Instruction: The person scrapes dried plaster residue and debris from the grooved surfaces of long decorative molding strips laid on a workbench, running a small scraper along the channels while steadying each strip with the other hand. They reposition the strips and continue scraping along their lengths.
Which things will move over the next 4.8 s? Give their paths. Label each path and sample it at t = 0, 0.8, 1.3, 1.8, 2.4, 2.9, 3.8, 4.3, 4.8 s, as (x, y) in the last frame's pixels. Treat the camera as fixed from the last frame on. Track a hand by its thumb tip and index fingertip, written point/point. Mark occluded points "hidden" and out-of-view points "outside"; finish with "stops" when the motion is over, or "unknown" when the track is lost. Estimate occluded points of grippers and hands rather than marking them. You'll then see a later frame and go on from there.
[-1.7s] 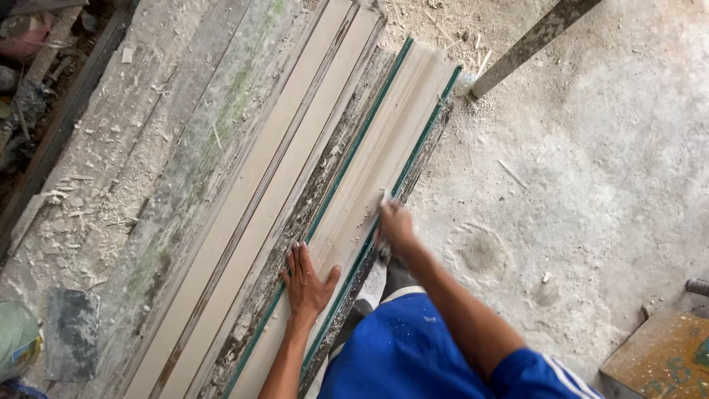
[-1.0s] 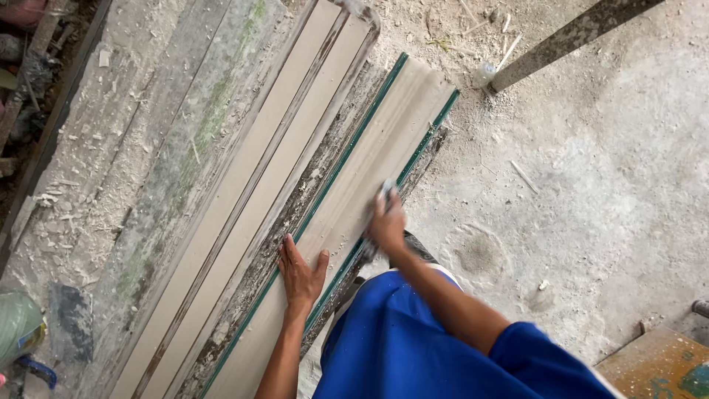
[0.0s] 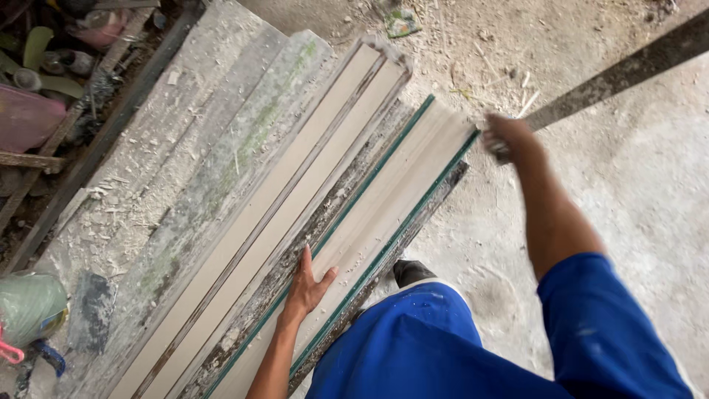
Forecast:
putty knife with black and yellow handle: (498, 142) (461, 221) (457, 225) (347, 320) outside outside outside stops
left hand: (337, 271)/(303, 245) (334, 267)/(305, 252) (301, 340)/(291, 338) outside outside outside outside outside outside
right hand: (483, 119)/(483, 126) (452, 205)/(450, 214) (449, 218)/(454, 228) (354, 313)/(366, 304) outside outside (6, 396)/(21, 380) outside outside

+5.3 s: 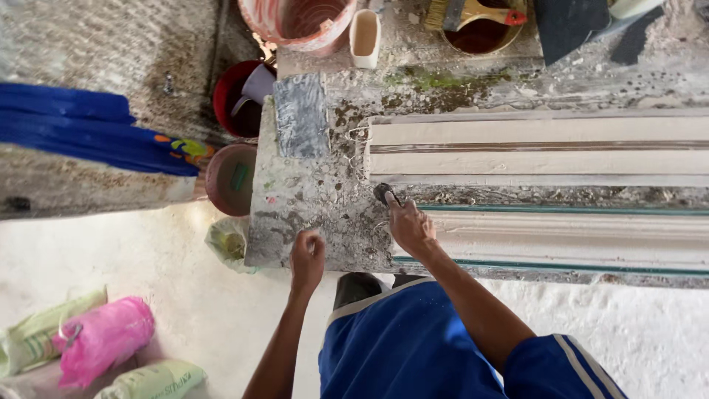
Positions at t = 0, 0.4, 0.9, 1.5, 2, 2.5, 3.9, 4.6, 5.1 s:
scraper with red-tipped wooden handle: (390, 201) (384, 197) (384, 206) (377, 212) (376, 195) (378, 205) (388, 181) (389, 178) (382, 190)
left hand: (320, 237)/(319, 237) (349, 195)/(348, 192) (363, 174)/(355, 157) (378, 188)/(368, 193) (402, 176)/(385, 180) (408, 183)/(394, 185) (381, 148)/(372, 138) (392, 155)/(385, 153) (400, 146)/(389, 147)
right hand: (393, 210)/(388, 195) (390, 211)/(385, 197) (387, 218)/(387, 200) (369, 220)/(376, 207) (370, 213)/(377, 194) (373, 210)/(379, 193) (381, 191)/(388, 179) (383, 194)/(386, 184) (376, 196)/(382, 181)

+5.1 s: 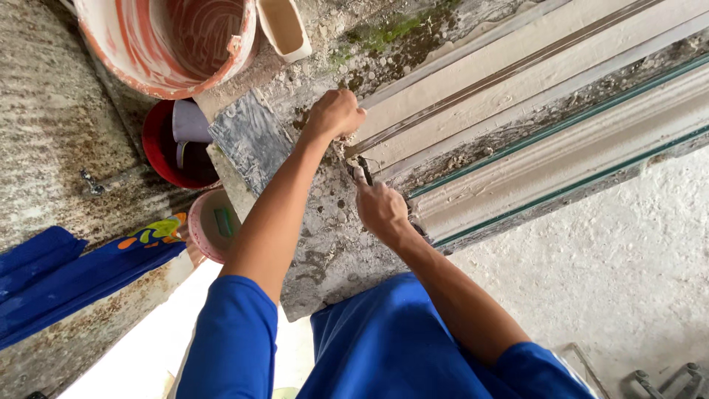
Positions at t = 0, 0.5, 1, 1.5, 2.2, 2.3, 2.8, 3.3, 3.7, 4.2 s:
scraper with red-tipped wooden handle: (363, 173) (353, 147) (364, 166) (366, 170) (390, 148) (378, 129) (358, 124) (360, 135) (357, 113) (364, 128)
left hand: (358, 114)/(347, 120) (366, 117)/(359, 115) (369, 114)/(361, 116) (360, 118)/(357, 115) (351, 133)/(353, 135) (358, 145)/(364, 146) (362, 153)/(370, 153) (365, 153)/(369, 157) stops
right hand: (360, 181)/(357, 161) (354, 169)/(352, 158) (360, 181)/(359, 162) (361, 176)/(358, 155) (389, 160)/(386, 140) (381, 143)/(377, 121) (358, 138)/(358, 128) (358, 133)/(358, 131) (354, 130)/(355, 123) (355, 125)/(354, 110)

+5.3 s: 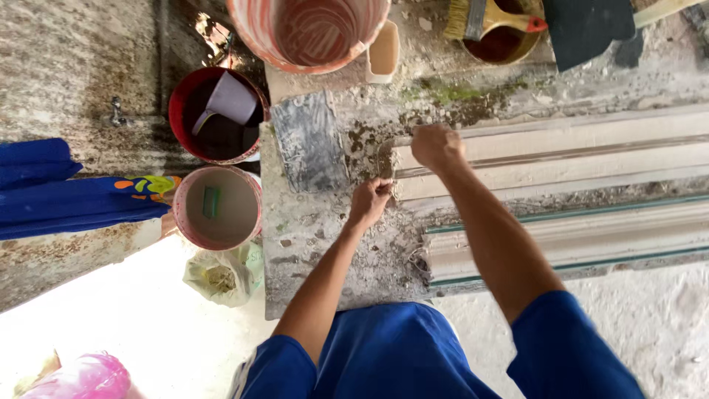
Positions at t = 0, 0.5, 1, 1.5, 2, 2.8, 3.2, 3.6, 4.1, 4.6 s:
scraper with red-tipped wooden handle: (430, 142) (438, 128) (277, 267) (285, 225) (337, 255) (367, 226) (344, 190) (342, 167) (338, 157) (320, 107)
left hand: (392, 184)/(393, 181) (392, 182)/(390, 178) (244, 262)/(235, 261) (264, 257)/(283, 258) (242, 287)/(241, 288) (299, 218)/(288, 213) (318, 185)/(278, 172) stops
right hand: (409, 142)/(401, 137) (425, 130)/(431, 129) (294, 275)/(276, 258) (293, 247)/(291, 231) (341, 270)/(342, 250) (372, 243)/(373, 220) (349, 206)/(346, 190) (342, 169)/(340, 146) (339, 152)/(339, 131) (328, 136)/(324, 117)

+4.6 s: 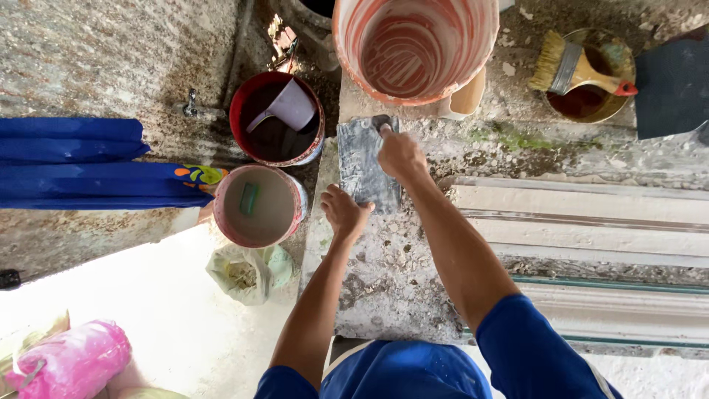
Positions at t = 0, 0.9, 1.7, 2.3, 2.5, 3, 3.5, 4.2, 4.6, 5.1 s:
scraper with red-tipped wooden handle: (385, 132) (399, 228) (379, 256) (407, 233) (427, 214) (394, 182) (390, 225) (384, 239) (376, 245) (364, 228)
plaster-stained rectangular metal plate: (369, 164) (353, 214) (364, 223) (369, 222) (371, 221) (367, 233) (357, 236) (364, 235) stops
left hand: (371, 205)/(333, 189) (358, 247)/(337, 224) (365, 245)/(355, 252) (371, 248)/(363, 256) (372, 247)/(364, 256) (367, 247)/(361, 249) (347, 211)/(341, 187) (349, 212)/(339, 190) (344, 216)/(338, 200) (337, 208)/(335, 203)
right hand: (387, 162)/(386, 141) (395, 242)/(400, 217) (382, 255)/(391, 227) (403, 251)/(414, 230) (412, 232)/(425, 220) (395, 196)/(396, 190) (391, 233)/(387, 218) (384, 240)/(377, 220) (378, 243)/(369, 219) (373, 248)/(365, 228)

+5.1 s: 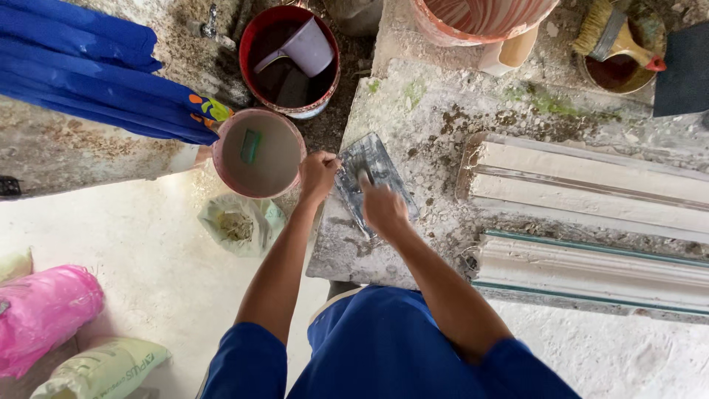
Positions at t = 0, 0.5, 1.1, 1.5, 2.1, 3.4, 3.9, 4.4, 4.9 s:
scraper with red-tipped wooden handle: (364, 180) (361, 186) (351, 175) (385, 215) (390, 218) outside outside outside hidden
plaster-stained rectangular metal plate: (374, 183) (375, 187) (379, 193) (383, 193) (381, 183) outside outside outside outside
left hand: (339, 157)/(336, 152) (333, 162)/(335, 154) (333, 162)/(336, 153) (354, 164)/(344, 162) (337, 154)/(341, 171) (494, 236)/(482, 243) (461, 241)/(450, 247) (473, 245)/(465, 246) (475, 222)/(467, 231)
right hand: (372, 200)/(365, 180) (368, 208)/(361, 184) (361, 199)/(355, 175) (386, 227)/(395, 203) (397, 233)/(405, 221) outside outside outside (664, 205)/(673, 191)

